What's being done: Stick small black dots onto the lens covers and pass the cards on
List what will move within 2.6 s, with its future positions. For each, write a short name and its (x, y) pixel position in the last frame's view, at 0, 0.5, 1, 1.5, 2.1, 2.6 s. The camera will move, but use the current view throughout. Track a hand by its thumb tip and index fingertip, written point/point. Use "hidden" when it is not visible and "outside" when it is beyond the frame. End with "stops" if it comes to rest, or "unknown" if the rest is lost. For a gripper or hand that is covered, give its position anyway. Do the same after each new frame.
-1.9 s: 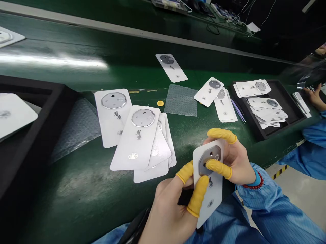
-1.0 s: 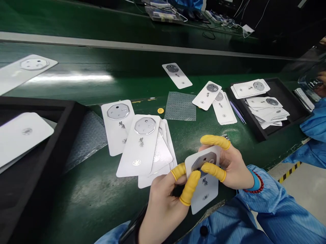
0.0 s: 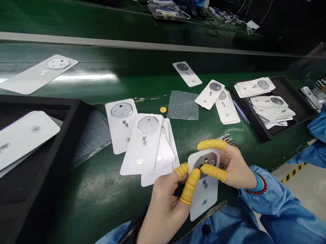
white phone back cover: (204, 183) (207, 185) (207, 188) (208, 189) (208, 192) (207, 183)
left hand: (195, 177)/(200, 182) (207, 174)/(208, 168) (197, 172)/(203, 168) (194, 177)/(204, 170) (194, 186)/(200, 167) (195, 180)/(197, 194)
right hand: (201, 171)/(197, 149) (205, 168)/(197, 166) (205, 179)/(195, 172) (211, 183)/(196, 172) (212, 189)/(198, 174) (208, 163)/(206, 134)

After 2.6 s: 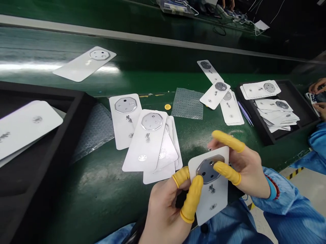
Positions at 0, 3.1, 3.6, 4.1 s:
white phone back cover: (210, 184) (275, 108) stops
white phone back cover: (146, 140) (146, 140) (146, 140) (172, 139)
white phone back cover: (210, 72) (224, 67) (230, 60) hidden
right hand: (215, 165)/(215, 136) (227, 74)/(232, 71) (231, 47)/(233, 48) (259, 127)/(252, 122)

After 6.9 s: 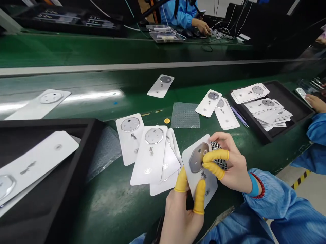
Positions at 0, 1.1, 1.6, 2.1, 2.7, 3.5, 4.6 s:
white phone back cover: (201, 173) (203, 177) (203, 166) (190, 164) (178, 162) (204, 177) (205, 180)
clear sheet of black dots: (219, 155) (219, 155) (219, 155) (219, 155) (220, 159) (212, 165) (222, 157)
right hand: (205, 162)/(205, 163) (206, 173)/(218, 146) (205, 175)/(208, 142) (244, 137)/(241, 121) (216, 173)/(213, 154) (204, 172)/(199, 170) (205, 162)/(201, 163)

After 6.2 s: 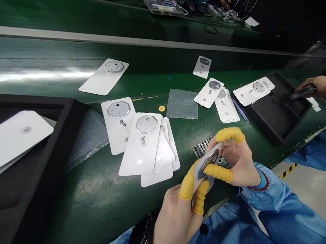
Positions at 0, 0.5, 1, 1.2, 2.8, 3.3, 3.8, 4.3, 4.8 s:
white phone back cover: (206, 173) (207, 180) (204, 186) (201, 186) (289, 123) stops
white phone back cover: (141, 144) (141, 144) (141, 144) (141, 144) (141, 144) (141, 144) (144, 137) (190, 165) (190, 165)
clear sheet of black dots: (209, 151) (209, 151) (209, 151) (209, 151) (209, 151) (209, 151) (214, 157) (216, 157) (201, 149)
left hand: (200, 186)/(205, 175) (204, 187)/(201, 163) (198, 181)/(199, 178) (195, 172)/(194, 179) unknown
right hand: (203, 174)/(216, 143) (206, 166)/(210, 142) (201, 165)/(200, 145) (203, 168)/(196, 151) unknown

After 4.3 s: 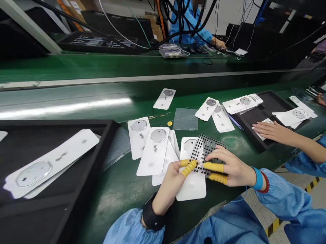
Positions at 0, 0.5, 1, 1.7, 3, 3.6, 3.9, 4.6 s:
white phone back cover: (192, 169) (192, 169) (192, 169) (185, 159) (197, 168) (199, 167) (201, 170) (199, 170)
clear sheet of black dots: (208, 155) (198, 151) (199, 150) (200, 143) stops
left hand: (199, 162)/(198, 167) (196, 162)/(197, 165) (194, 163)/(195, 164) (188, 161)/(163, 142) (191, 183)/(198, 169) (192, 183)/(200, 163) (196, 184)/(197, 158) (198, 184)/(191, 153)
right hand: (211, 178)/(204, 169) (195, 163)/(193, 164) (200, 164)/(191, 165) (210, 148)/(207, 149) (198, 169)/(204, 142) (198, 170)/(205, 144) (200, 174)/(205, 149) (200, 166)/(200, 142)

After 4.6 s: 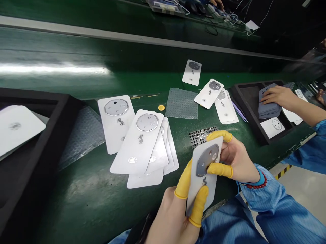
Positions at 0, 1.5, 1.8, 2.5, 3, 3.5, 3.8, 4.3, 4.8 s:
white phone back cover: (204, 176) (204, 186) (201, 185) (181, 173) (191, 177) (191, 177) (183, 169) (199, 182) (201, 180)
clear sheet of black dots: (204, 138) (204, 138) (204, 138) (208, 145) (197, 163) (200, 163) (210, 159) (216, 154) (216, 154)
left hand: (201, 192)/(194, 155) (200, 198)/(191, 159) (197, 194)/(192, 161) (187, 161)/(185, 169) (200, 164)/(194, 171) (192, 154)/(185, 162) (190, 160)/(184, 146) (196, 181)/(188, 151) (199, 187)/(197, 154)
right hand: (208, 176)/(207, 141) (207, 178)/(204, 143) (206, 176)/(204, 143) (224, 156)/(217, 152) (198, 169)/(191, 169) (205, 162)/(194, 165) (214, 150)/(208, 153) (197, 159)/(195, 162) (203, 169)/(212, 144)

